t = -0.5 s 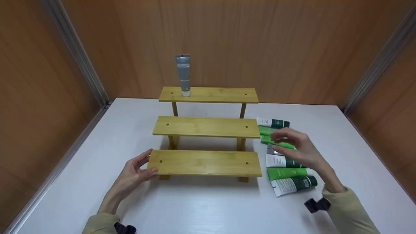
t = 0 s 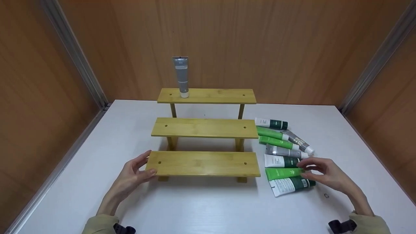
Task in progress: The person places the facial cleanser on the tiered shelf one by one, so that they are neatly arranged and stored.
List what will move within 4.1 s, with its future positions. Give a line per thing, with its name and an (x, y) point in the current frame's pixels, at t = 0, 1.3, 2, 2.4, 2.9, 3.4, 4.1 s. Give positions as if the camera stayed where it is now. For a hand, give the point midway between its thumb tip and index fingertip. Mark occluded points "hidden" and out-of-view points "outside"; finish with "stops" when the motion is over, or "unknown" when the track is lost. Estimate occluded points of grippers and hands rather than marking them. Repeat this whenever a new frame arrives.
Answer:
white and dark green cleanser tube: (292, 185) (293, 185) (294, 184) (292, 177) (286, 161) (271, 145) (255, 121)
right hand: (298, 170) (297, 184) (296, 184) (294, 178) (286, 165) (271, 149) (253, 125)

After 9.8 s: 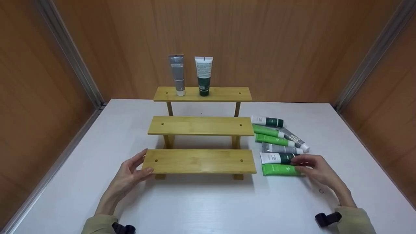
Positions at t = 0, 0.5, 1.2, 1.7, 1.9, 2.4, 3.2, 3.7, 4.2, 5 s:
bright green cleanser tube: (284, 170) (283, 171) (284, 173) (281, 164) (278, 156) (269, 134) (260, 104) (254, 89) (247, 82) (237, 77)
right hand: (291, 165) (290, 171) (289, 176) (285, 168) (282, 161) (271, 139) (257, 110) (249, 98) (241, 90) (233, 84)

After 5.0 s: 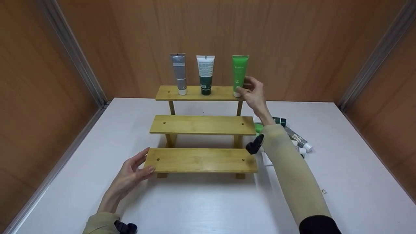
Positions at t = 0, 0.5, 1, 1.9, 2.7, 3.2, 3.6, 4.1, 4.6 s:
white and dark green cleanser tube: (268, 160) (268, 160) (268, 160) (268, 160) (268, 160) (268, 160) (280, 162) stops
right hand: (235, 83) (232, 82) (231, 81) (234, 85) (273, 135) (286, 154) (285, 157) (285, 159) (285, 163)

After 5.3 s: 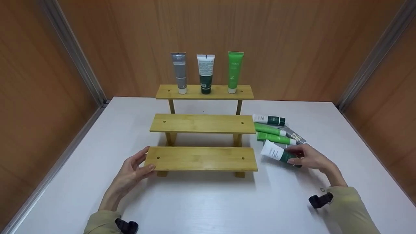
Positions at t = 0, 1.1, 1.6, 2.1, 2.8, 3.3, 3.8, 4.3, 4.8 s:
white and dark green cleanser tube: (281, 154) (277, 136) (260, 128) (243, 117) (220, 113) (208, 109) (195, 106) (187, 105) (182, 104)
right hand: (282, 157) (270, 137) (252, 129) (237, 120) (213, 115) (202, 112) (191, 110) (182, 108) (178, 108)

